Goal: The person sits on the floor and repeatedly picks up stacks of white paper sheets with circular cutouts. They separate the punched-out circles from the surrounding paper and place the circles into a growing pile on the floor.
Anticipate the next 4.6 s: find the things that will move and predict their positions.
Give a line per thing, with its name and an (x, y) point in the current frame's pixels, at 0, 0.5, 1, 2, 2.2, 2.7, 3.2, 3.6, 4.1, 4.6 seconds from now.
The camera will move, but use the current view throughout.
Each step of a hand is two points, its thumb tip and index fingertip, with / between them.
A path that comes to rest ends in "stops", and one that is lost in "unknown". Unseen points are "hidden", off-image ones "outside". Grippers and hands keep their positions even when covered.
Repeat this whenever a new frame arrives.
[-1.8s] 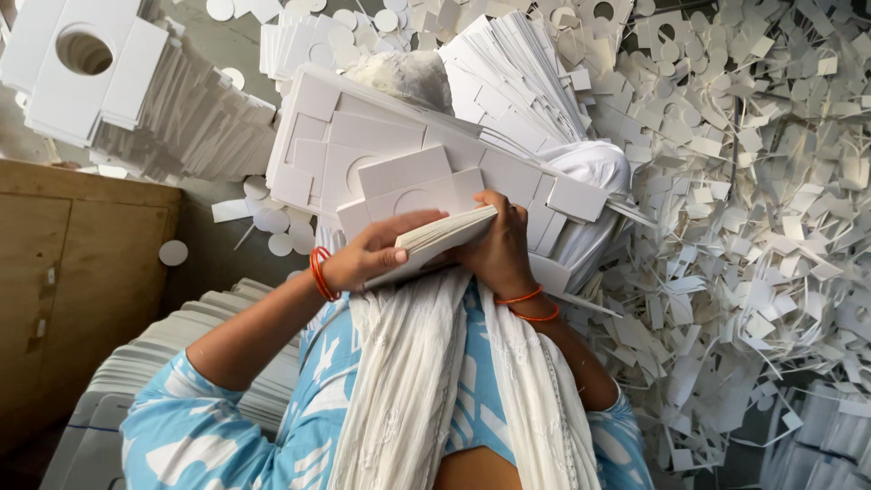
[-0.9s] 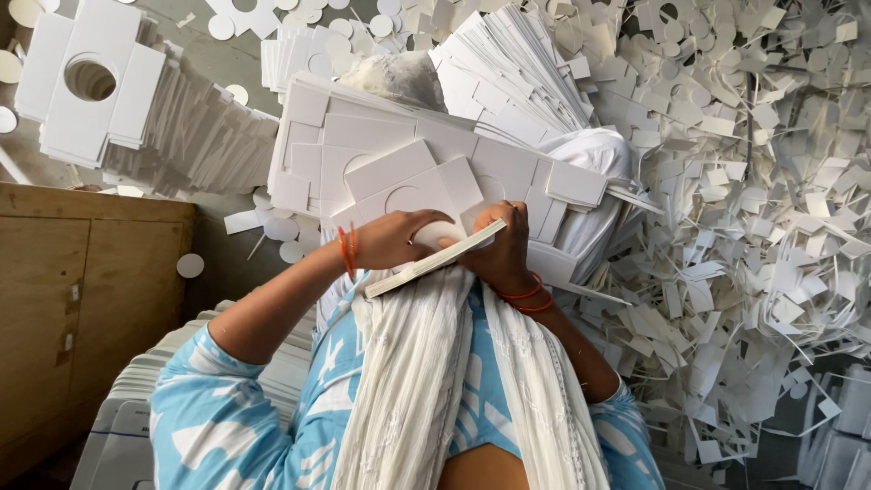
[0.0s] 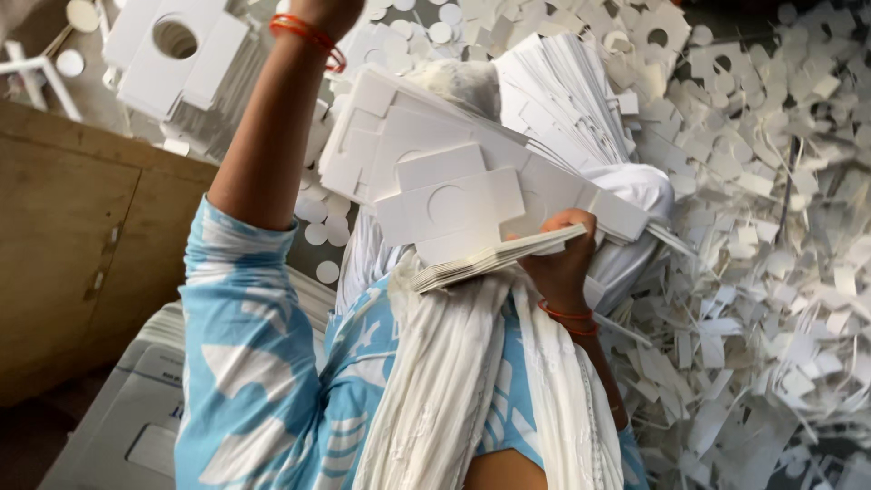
stack of white cross-shaped cards with round hole: (497, 259) (567, 217) (576, 177) (473, 222) (476, 228) (473, 230) (477, 230) (487, 241) (476, 241) (476, 247)
right hand: (508, 241)/(558, 226) (589, 196)/(639, 191) (593, 178)/(627, 143) (482, 220)/(520, 151) (475, 222)/(516, 158) (467, 223)/(512, 162) (460, 228)/(511, 169) (471, 222)/(519, 177) (458, 221)/(502, 173) (478, 226)/(536, 186)

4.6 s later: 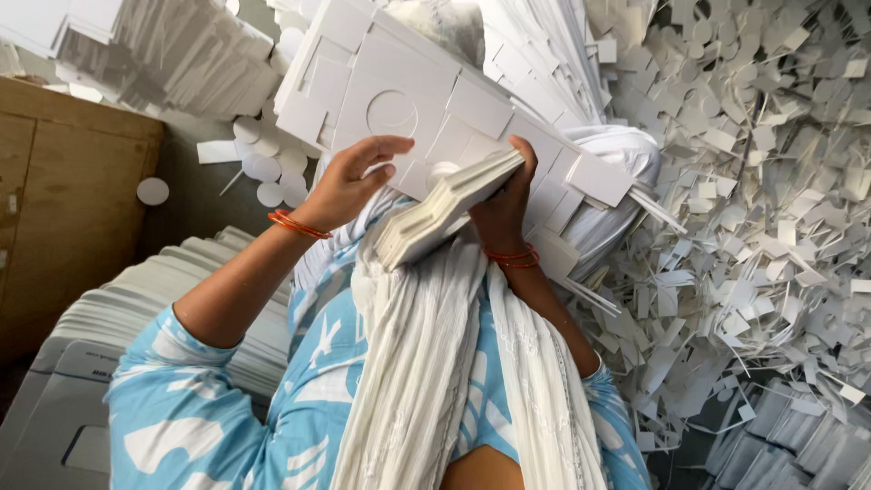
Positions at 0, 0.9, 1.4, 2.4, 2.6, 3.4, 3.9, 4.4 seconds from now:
stack of white cross-shaped cards with round hole: (449, 208) (484, 206) (557, 148) (436, 80) (390, 96) outside stops
stack of long white die-cut sheets: (442, 122) (442, 122) (442, 122) (442, 122) (442, 122) (442, 122) (442, 122) (415, 129)
single white cross-shaped card with round hole: hidden hidden hidden hidden hidden (215, 174) (325, 64) (244, 174)
bunch of white paper circles: (444, 174) outside hidden hidden hidden hidden hidden hidden
left hand: (399, 172)/(419, 151) (610, 113)/(636, 21) (321, 24)/outside (380, 161)/(409, 70) (353, 183)/(379, 79) (249, 155)/(189, 153) (374, 67)/(341, 43) (290, 151)/(225, 144)
right hand: (452, 185)/(514, 141) (497, 175)/(541, 140) (576, 125)/(626, 83) (440, 33)/outside (393, 57)/outside (591, 185)/(608, 153) (629, 182)/(642, 155) (597, 185)/(608, 157)

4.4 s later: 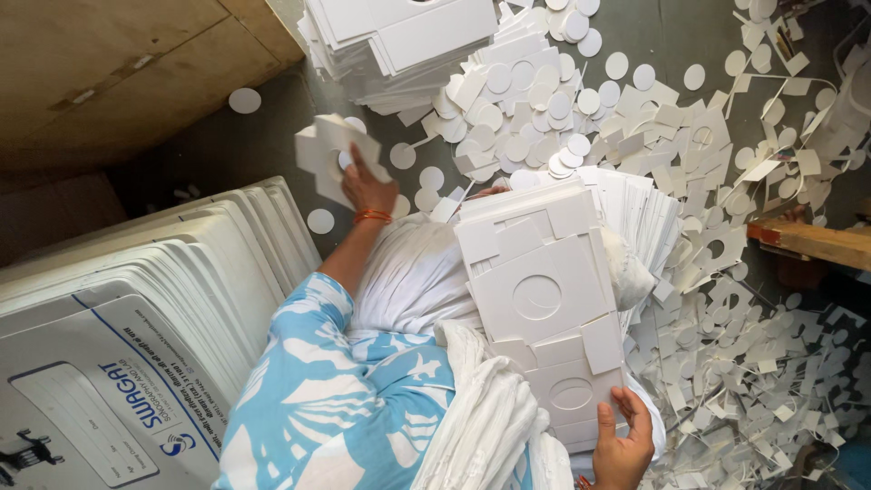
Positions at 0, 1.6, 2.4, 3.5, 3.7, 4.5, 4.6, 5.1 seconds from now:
stack of long white die-cut sheets: (547, 320) (556, 329) (561, 322) (561, 328) (559, 327) (531, 287) (528, 308) (526, 304)
single white cross-shaped card with round hole: (340, 157) (454, 176) (361, 172) (356, 182) (357, 181) (340, 163) stops
left hand: (390, 167)/(348, 124) (442, 173)/(448, 152) (336, 171)/(305, 154) (325, 187)/(330, 146) (325, 198)/(317, 148) (468, 124)/(476, 116) (480, 144)/(487, 140) (463, 191)/(474, 152)
right hand: (603, 405)/(625, 391) (605, 404)/(629, 394) (613, 394)/(638, 384) (621, 405)/(648, 403) (618, 399)/(644, 396) (621, 457)/(634, 463) (608, 467)/(620, 470) (576, 346)/(614, 338)

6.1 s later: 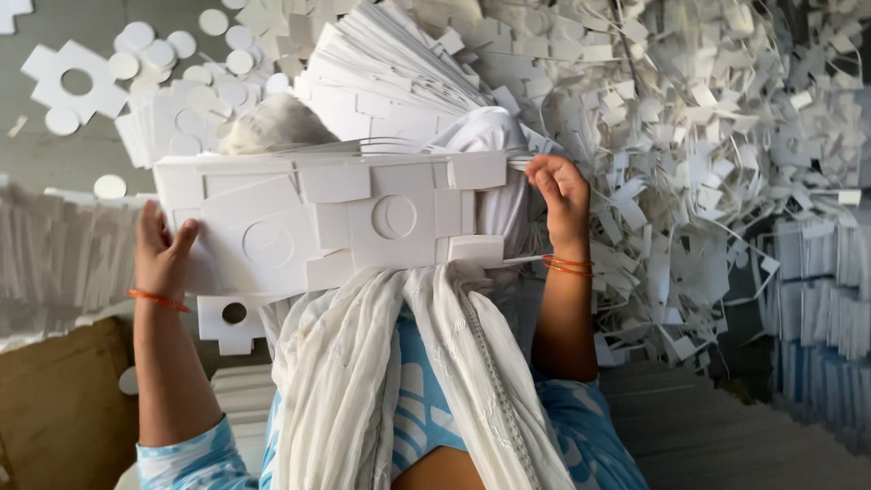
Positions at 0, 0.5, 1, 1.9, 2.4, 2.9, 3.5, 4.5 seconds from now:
stack of long white die-cut sheets: (340, 225) (336, 212) (340, 195) (301, 217) (331, 212) (335, 221) (340, 218) (311, 213)
stack of white cross-shaped cards with unpunched circle: hidden (409, 226) (427, 218) (422, 213) (411, 242) (410, 229) (628, 143) (487, 169)
left hand: (197, 220)/(145, 197) (460, 180)/(439, 147) (494, 191)/(484, 157) (504, 130)/(492, 73) (437, 142)/(452, 63) (355, 154)/(336, 161) (347, 133)/(330, 145) (406, 197)/(394, 150)
right hand: (528, 174)/(526, 160) (455, 216)/(468, 198) (448, 209)/(460, 189) (446, 222)/(455, 199) (455, 253)/(463, 239) (459, 241)/(463, 228) (619, 203)/(624, 182) (536, 196)/(534, 181)

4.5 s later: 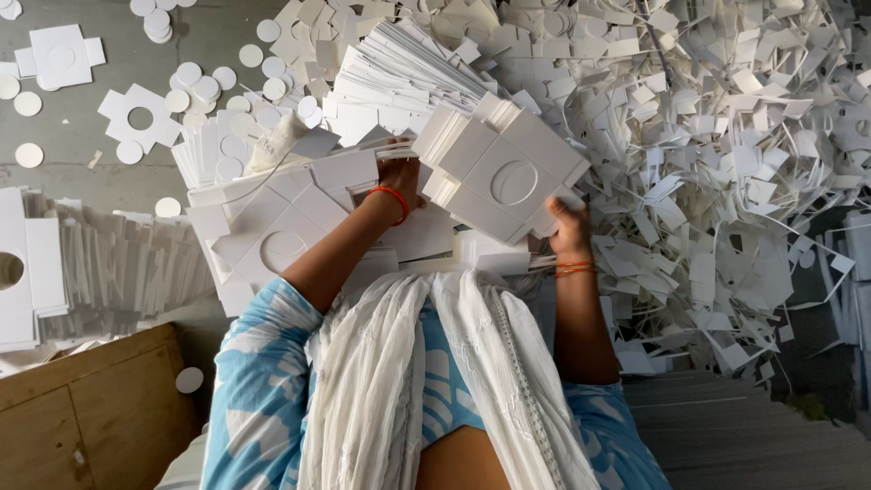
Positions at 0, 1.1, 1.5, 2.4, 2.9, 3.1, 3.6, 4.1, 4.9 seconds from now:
stack of white cross-shaped cards with unpunched circle: (506, 174) (544, 132) (549, 138) (575, 139) (573, 140) (577, 141) (612, 136) (641, 175) (541, 227)
few fanned white cross-shaped cards: hidden hidden hidden hidden hidden (458, 201) (495, 190) (516, 208) (484, 173)
left hand: (428, 206)/(415, 161) (467, 217)/(463, 203) (449, 209)/(456, 200) (450, 180)/(475, 167) (471, 224)/(460, 210) (474, 185)/(480, 175) (434, 259)/(478, 227) (466, 231)/(506, 219) (462, 203)/(475, 188)
right hand: (557, 199)/(556, 183) (575, 158)/(567, 144) (580, 165)/(576, 146) (603, 170)/(591, 159) (602, 167)/(592, 152) (604, 164)/(590, 155) (632, 189)/(630, 176) (681, 217)/(685, 191) (599, 226)/(591, 212)

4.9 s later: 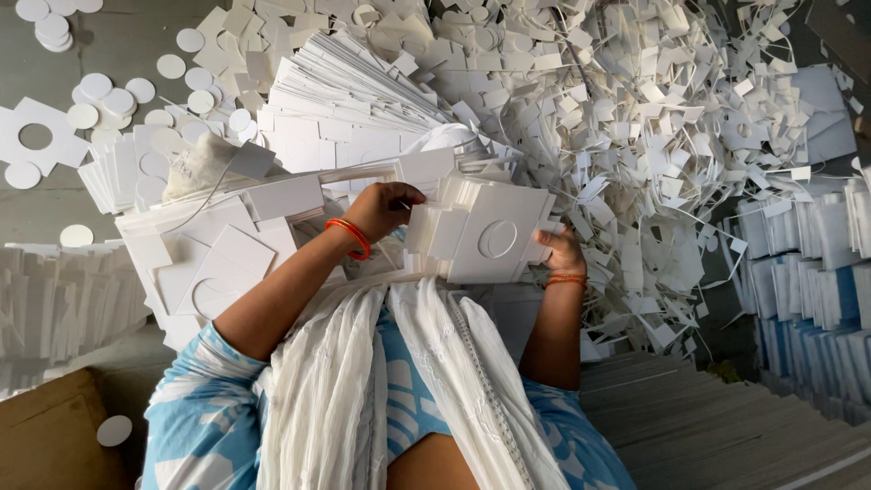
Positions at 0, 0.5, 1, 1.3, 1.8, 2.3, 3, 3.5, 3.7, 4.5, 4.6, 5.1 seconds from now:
stack of white cross-shaped cards with unpunched circle: (487, 234) (494, 234) (491, 223) (484, 233) (487, 233) (497, 207) (491, 207) (486, 196) (477, 186) (475, 200) (480, 189) (468, 194)
few fanned white cross-shaped cards: (429, 184) (450, 189) hidden hidden hidden hidden hidden hidden hidden hidden hidden hidden
left hand: (409, 215)/(421, 199) (428, 196)/(436, 190) (433, 163)/(446, 148) (459, 166)/(462, 170) (421, 164)/(424, 173) (429, 176)/(433, 170) (444, 221)/(422, 161) (434, 207)/(432, 162) (434, 201)/(425, 158) (425, 214)/(424, 175) (423, 207)/(421, 179) (418, 210)/(410, 179)
right hand: (540, 230)/(532, 217) (546, 234)/(539, 217) (537, 231)/(530, 212) (530, 233)/(525, 212) (531, 236)/(529, 212) (548, 219)/(548, 198) (538, 221)/(562, 175) (536, 211)/(532, 173) (542, 182)/(533, 167) (551, 195)/(544, 158) (575, 191)/(561, 151) (576, 201)/(540, 149)

